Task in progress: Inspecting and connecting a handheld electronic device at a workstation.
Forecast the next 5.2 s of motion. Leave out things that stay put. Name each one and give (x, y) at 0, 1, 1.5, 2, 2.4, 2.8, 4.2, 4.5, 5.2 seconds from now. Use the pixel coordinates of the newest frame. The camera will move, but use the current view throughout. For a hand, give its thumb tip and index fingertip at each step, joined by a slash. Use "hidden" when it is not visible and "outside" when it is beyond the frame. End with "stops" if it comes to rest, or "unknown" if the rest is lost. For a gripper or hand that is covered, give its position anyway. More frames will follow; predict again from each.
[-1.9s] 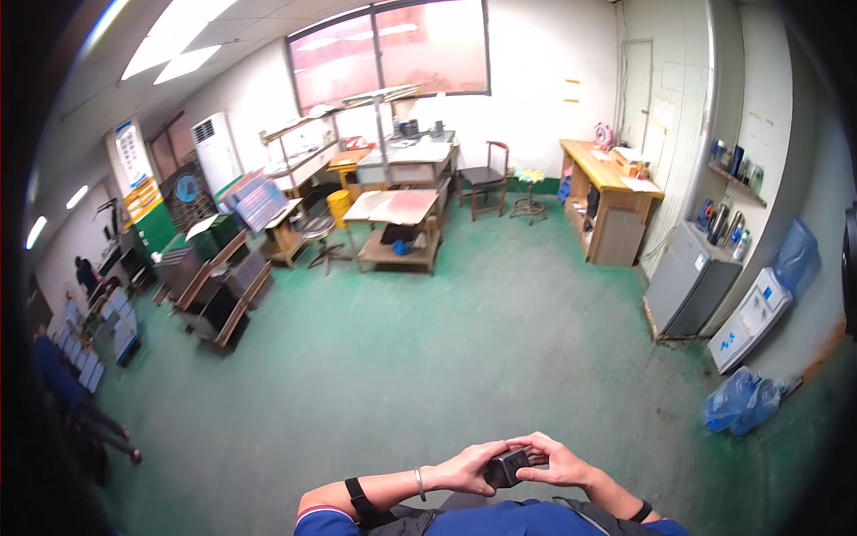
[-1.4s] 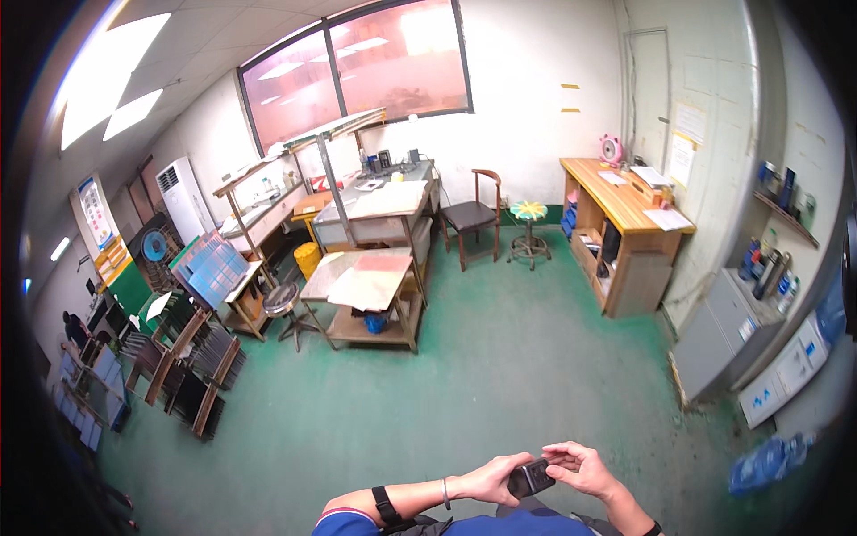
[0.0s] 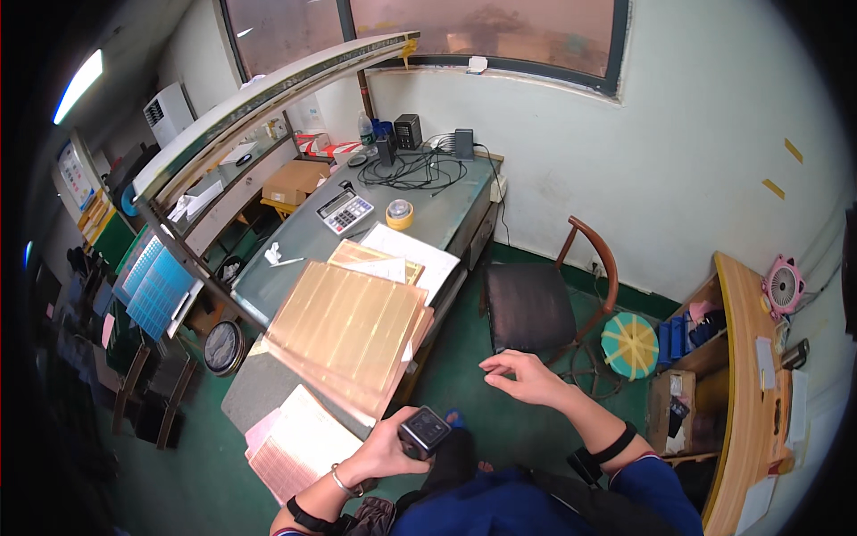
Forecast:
dark gray power bank: (424, 431) (370, 293) (387, 259) (398, 221) (411, 207) (412, 203) (418, 201) stops
black charging cable: (439, 185) (443, 169) (433, 121) (423, 102) (409, 102) stops
left hand: (433, 462)/(431, 422) (391, 295)/(377, 292) (402, 263)/(393, 256) (417, 225)/(401, 215) (424, 212)/(408, 200) (424, 207)/(408, 193) (428, 206)/(412, 191) stops
right hand: (492, 378)/(487, 365) (448, 196)/(455, 193) (449, 199)/(448, 202) (444, 183)/(443, 182) (440, 167)/(438, 165) (434, 169)/(433, 166) (430, 171)/(426, 167) stops

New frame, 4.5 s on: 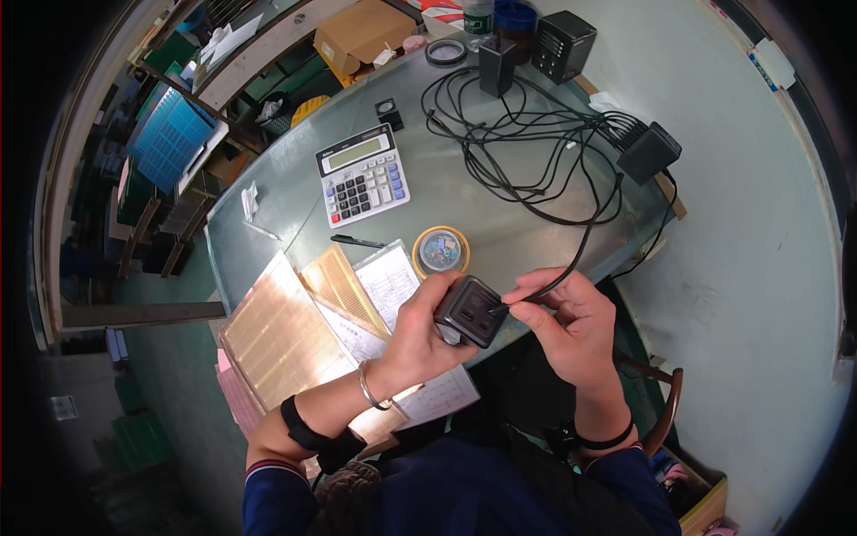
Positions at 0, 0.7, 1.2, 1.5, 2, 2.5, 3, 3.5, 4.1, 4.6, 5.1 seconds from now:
dark gray power bank: (470, 312) (478, 307) (482, 297) (483, 283) (495, 294) (504, 300) (500, 305) (498, 311) stops
black charging cable: (587, 234) (577, 222) (574, 213) (524, 195) (525, 188) (532, 188) (521, 189) (514, 193) stops
left hand: (480, 338)/(468, 281) (478, 343)/(476, 283) (486, 339)/(479, 275) (502, 322)/(492, 280) (480, 247)/(497, 255) (451, 247)/(484, 258) (453, 239)/(475, 247) (513, 215)/(513, 223) (512, 224)/(510, 229) (513, 227)/(511, 234) (509, 227)/(506, 226)
right hand: (517, 306)/(518, 278) (520, 292)/(519, 270) (519, 280)/(526, 261) (565, 263)/(533, 232) (552, 279)/(497, 263) (543, 280)/(488, 267) (538, 284)/(477, 277) (536, 289)/(478, 289) (538, 290)/(476, 293) (540, 291)/(476, 295) (541, 290)/(483, 287)

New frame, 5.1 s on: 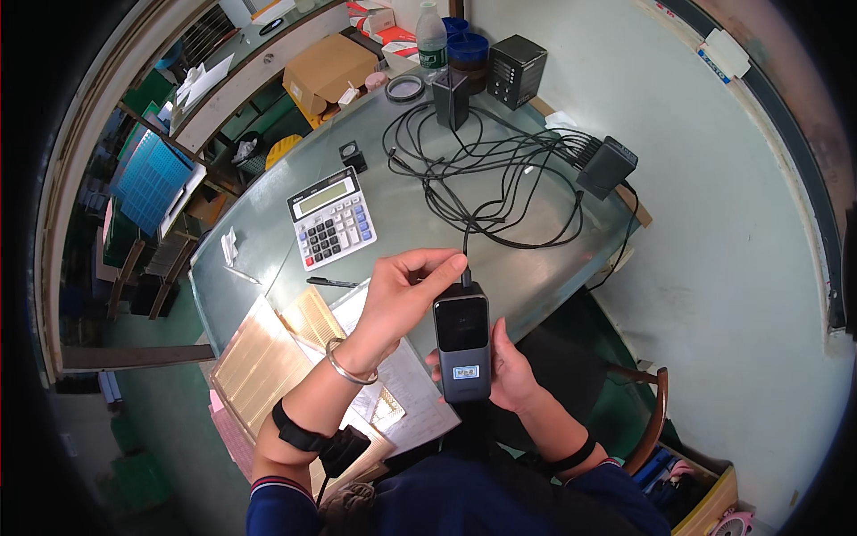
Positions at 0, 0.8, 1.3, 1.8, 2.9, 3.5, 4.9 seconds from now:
dark gray power bank: (463, 343) (455, 335) (469, 305) (477, 301) (472, 317) (470, 306) (486, 316)
black charging cable: (467, 230) (463, 231) (461, 225) (475, 224) (471, 225) (474, 210) (491, 222)
left hand: (463, 262)/(463, 259) (471, 381)/(454, 304) (483, 354)/(468, 299) (495, 352)/(475, 293) (437, 277)/(450, 274) (430, 283)/(441, 280) (450, 298)/(456, 285)
right hand: (504, 316)/(449, 317) (491, 319)/(455, 308) (501, 310)/(471, 289) (503, 320)/(479, 286) (506, 327)/(464, 301) (503, 317)/(466, 286) (536, 308)/(474, 291)

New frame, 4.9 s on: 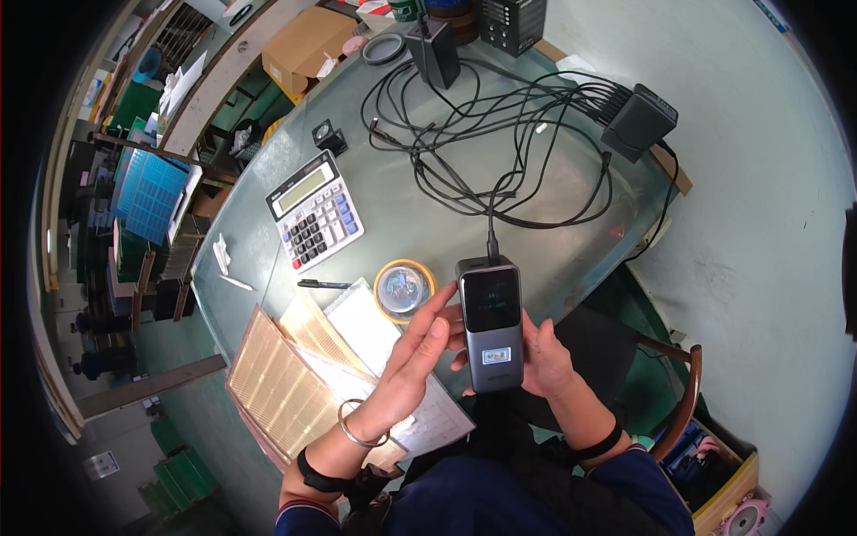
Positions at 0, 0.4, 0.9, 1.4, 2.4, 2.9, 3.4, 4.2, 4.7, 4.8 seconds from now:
dark gray power bank: (491, 326) (494, 320) (499, 314) (518, 278) (544, 269) (542, 268) (537, 262) stops
black charging cable: (491, 205) (492, 198) (502, 194) (538, 184) (579, 172) (579, 173) (575, 166) stops
left hand: (439, 319)/(454, 287) (442, 309)/(454, 280) (450, 312)/(451, 277) (383, 137)/(367, 105) (441, 39)/(391, 52) (465, 210)/(453, 192) (514, 314)/(505, 223) (510, 314)/(504, 237) (508, 326)/(506, 251) (503, 330)/(508, 257)
right hand: (552, 320)/(478, 291) (559, 308)/(478, 283) (525, 352)/(475, 293) (510, 330)/(510, 254) (546, 313)/(512, 265) (546, 319)/(517, 261) (547, 313)/(521, 250) (556, 297)/(526, 246) (571, 295)/(520, 263) (568, 290)/(518, 257)

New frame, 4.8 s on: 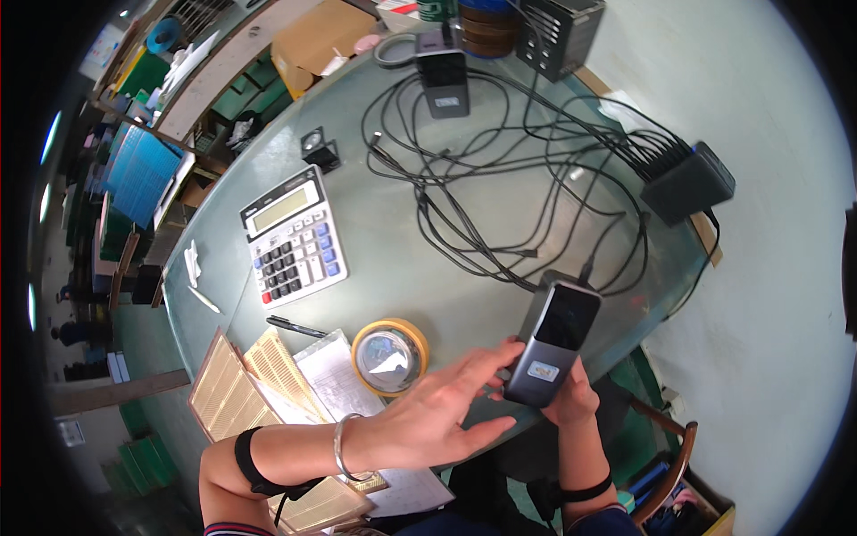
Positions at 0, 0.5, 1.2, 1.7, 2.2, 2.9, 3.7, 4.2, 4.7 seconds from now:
left hand: (503, 423)/(521, 341) (501, 430)/(519, 349) (494, 431)/(517, 351) (492, 433)/(515, 349) (493, 433)/(514, 350) (493, 434)/(510, 351) (492, 434)/(509, 349) (507, 424)/(518, 339) (373, 309)/(368, 249)
right hand: (585, 382)/(526, 328) (586, 376)/(540, 303) (581, 379)/(537, 305) unknown

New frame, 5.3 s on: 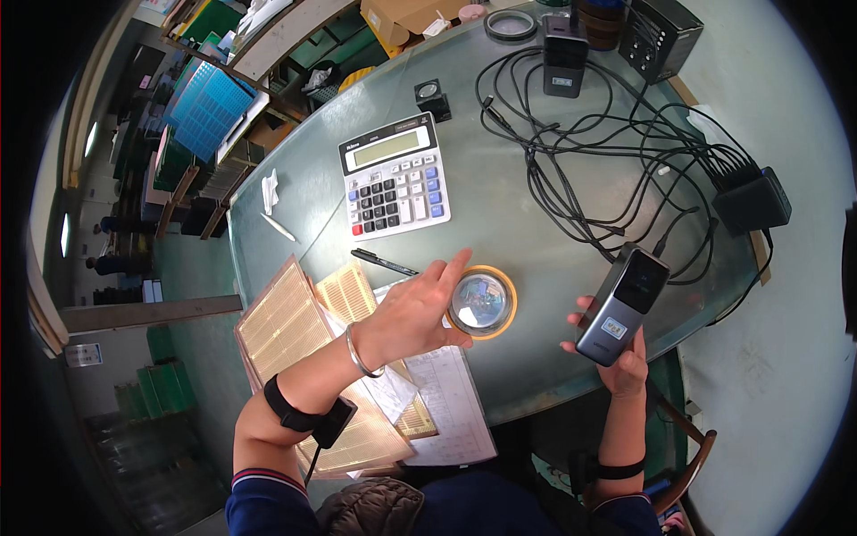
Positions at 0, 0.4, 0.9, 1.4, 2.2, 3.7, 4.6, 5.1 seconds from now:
clear round plastic lid: (478, 300) (478, 299) (480, 299) (477, 298) (467, 279) (479, 293) (487, 294) (487, 294)
left hand: (467, 347)/(468, 250) (471, 338)/(472, 250) (475, 341)/(473, 248) (476, 334)/(477, 269) (474, 314)/(474, 261) (472, 341)/(493, 254) (598, 378)/(613, 261) (502, 331)/(504, 245)

